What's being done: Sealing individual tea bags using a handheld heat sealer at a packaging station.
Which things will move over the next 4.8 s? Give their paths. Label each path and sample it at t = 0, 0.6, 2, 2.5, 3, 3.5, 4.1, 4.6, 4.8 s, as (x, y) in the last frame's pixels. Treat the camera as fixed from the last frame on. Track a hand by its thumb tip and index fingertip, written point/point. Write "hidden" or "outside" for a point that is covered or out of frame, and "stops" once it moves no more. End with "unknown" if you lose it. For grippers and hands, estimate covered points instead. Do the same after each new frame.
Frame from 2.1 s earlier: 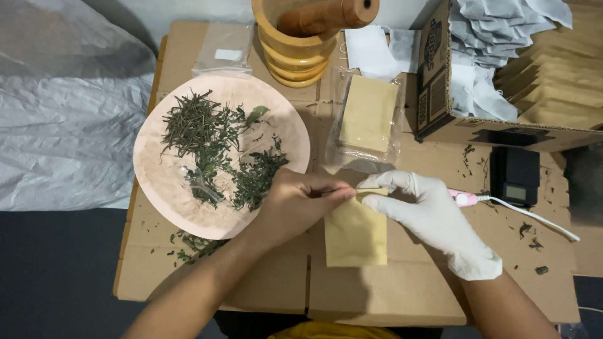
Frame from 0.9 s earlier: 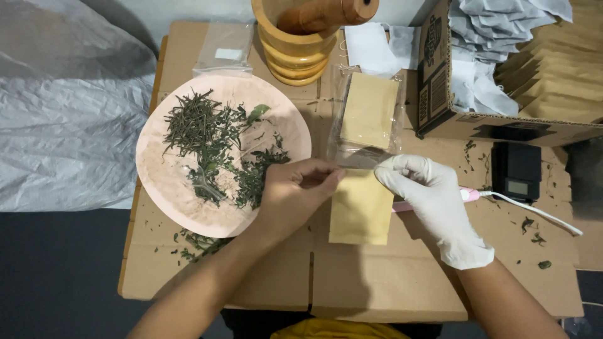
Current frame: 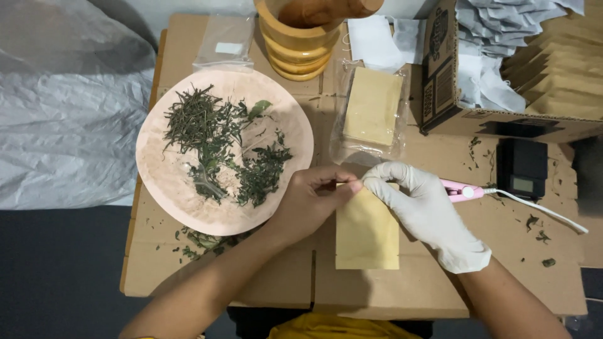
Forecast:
kraft paper tea pouch: (367, 229) (358, 222) (367, 262) (366, 205) (359, 205) (353, 190) (356, 202) stops
pink handheld heat sealer: (452, 191) (452, 191) (452, 191) (452, 191) (452, 191) (419, 196) (395, 184) (396, 180) (403, 182)
left hand: (359, 185)/(361, 186) (356, 184)/(356, 180) (371, 212)/(378, 207) (364, 188)/(371, 181) (350, 175)/(352, 175) (337, 159)/(338, 159) (349, 175)/(351, 166) (351, 176)/(355, 168) (351, 179)/(356, 170)
right hand: (366, 182)/(363, 175) (371, 188)/(371, 181) (381, 219)/(376, 210) (388, 176)/(394, 191) (381, 179)/(379, 175) (394, 221)/(397, 175) (385, 200)/(380, 163) (381, 197)/(380, 173) (381, 200)/(378, 173)

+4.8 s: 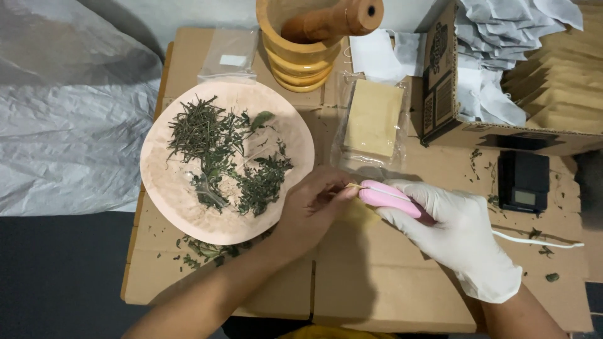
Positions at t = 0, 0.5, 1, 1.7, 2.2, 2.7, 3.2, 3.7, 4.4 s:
kraft paper tea pouch: (356, 211) (358, 200) (357, 203) (352, 190) (350, 188) (350, 163) (336, 169) stops
pink handheld heat sealer: (399, 202) (401, 207) (406, 210) (426, 196) (421, 202) (423, 190) (401, 194) (395, 203) (406, 185)
left hand: (351, 192)/(356, 183) (350, 202)/(353, 192) (351, 204)/(351, 199) (317, 189)/(307, 169) (334, 181)/(336, 172) (355, 220)/(351, 215) (369, 205)/(374, 221) (362, 210)/(366, 230) (363, 211)/(365, 230)
right hand: (381, 213)/(378, 186) (374, 215)/(383, 185) (377, 209)/(381, 191) (408, 200)/(409, 176) (392, 217)/(389, 181) (393, 199)/(393, 177) (387, 199)/(376, 180) (376, 213)/(365, 195) (395, 189)/(388, 183)

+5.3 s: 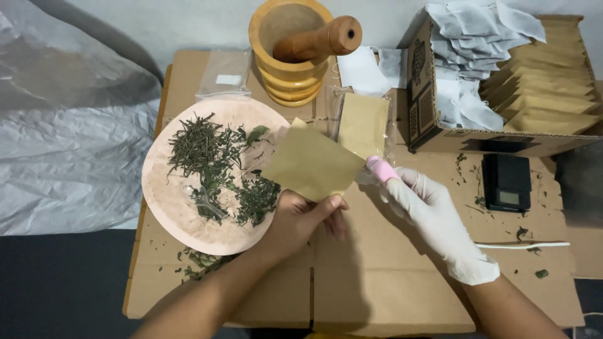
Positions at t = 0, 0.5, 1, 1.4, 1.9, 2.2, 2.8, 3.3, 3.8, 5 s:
kraft paper tea pouch: (313, 162) (332, 153) (315, 170) (328, 171) (318, 178) (322, 185) (352, 197) (346, 202) (345, 198) (346, 203)
pink handheld heat sealer: (387, 174) (391, 190) (385, 191) (387, 194) (385, 189) (391, 180) (410, 181) (387, 201) (384, 201) (389, 198)
left hand: (340, 198)/(345, 215) (355, 214)/(355, 219) (351, 199)/(363, 190) (350, 195)/(349, 200) (345, 214)/(351, 212) (343, 217)/(348, 211) (341, 191)/(340, 186) (339, 196)/(340, 188) (336, 196)/(336, 191) (341, 197)/(341, 189)
right hand: (373, 174)/(370, 193) (370, 195)/(373, 178) (374, 190)/(381, 168) (370, 192)/(380, 172) (373, 185)/(388, 179) (377, 176)/(397, 173) (385, 202)/(396, 154) (370, 206)/(368, 190) (362, 210)/(359, 190) (370, 203)/(370, 188)

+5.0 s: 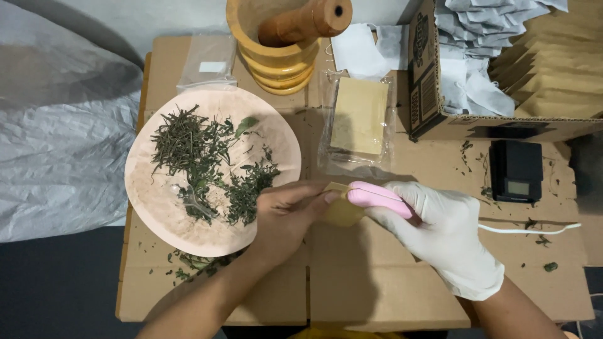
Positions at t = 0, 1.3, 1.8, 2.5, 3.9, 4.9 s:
kraft paper tea pouch: (340, 205) (325, 205) (332, 213) (334, 169) (327, 154) (321, 162)
pink handheld heat sealer: (386, 201) (378, 203) (380, 205) (395, 173) (396, 164) (383, 178)
left hand: (334, 199)/(334, 190) (318, 192)/(321, 186) (327, 199)/(328, 191) (353, 214)/(355, 215) (350, 201)/(348, 216) (344, 206)/(342, 220)
right hand: (366, 206)/(365, 189) (360, 219)/(358, 195) (368, 216)/(362, 194) (394, 172)/(392, 204) (393, 170)/(391, 186) (371, 186)/(371, 188)

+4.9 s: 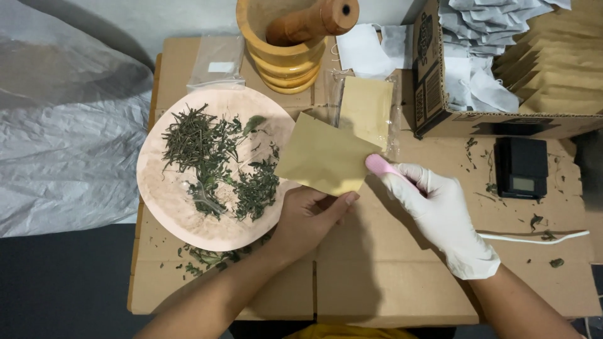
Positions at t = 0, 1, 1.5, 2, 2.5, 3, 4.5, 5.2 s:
kraft paper tea pouch: (327, 155) (315, 175) (308, 186) (309, 194) (318, 194) (329, 195) (345, 206) (332, 213)
pink handheld heat sealer: (387, 170) (380, 203) (378, 196) (377, 191) (378, 177) (407, 159) (382, 198) (384, 214)
left hand: (349, 199)/(348, 213) (355, 197)/(353, 184) (344, 210)/(350, 208) (334, 226)/(354, 222) (339, 215)/(343, 213) (312, 173)/(311, 169) (340, 199)/(338, 203) (332, 208)/(340, 205)
right hand: (376, 179)/(376, 180) (361, 205)/(370, 183) (369, 196)/(375, 179) (366, 188)/(380, 177) (364, 180)/(388, 174) (389, 183)/(413, 131) (371, 204)/(370, 190) (376, 213)/(388, 198)

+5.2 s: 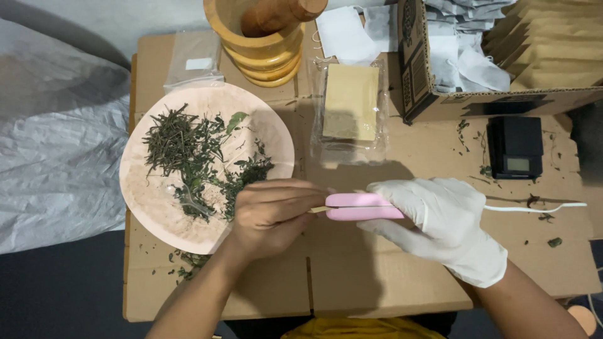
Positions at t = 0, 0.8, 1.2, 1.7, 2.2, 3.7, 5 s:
kraft paper tea pouch: (319, 209) (301, 179) (316, 190) (318, 193) hidden (303, 154) (447, 150)
pink handheld heat sealer: (373, 206) (400, 173) (382, 181) (368, 193) (368, 200) (373, 157) (399, 201)
left hand: (319, 203)/(327, 200) (285, 180)/(274, 198) (314, 184)/(307, 159) (317, 182)/(323, 181) (310, 200)/(328, 196) (339, 190)/(338, 206) (446, 179)/(441, 149)
right hand: (365, 206)/(376, 190) (386, 187)/(383, 167) (367, 189)/(362, 194) (362, 202)/(368, 195) (358, 207)/(358, 188) (375, 164)/(374, 175) (519, 157)/(526, 142)

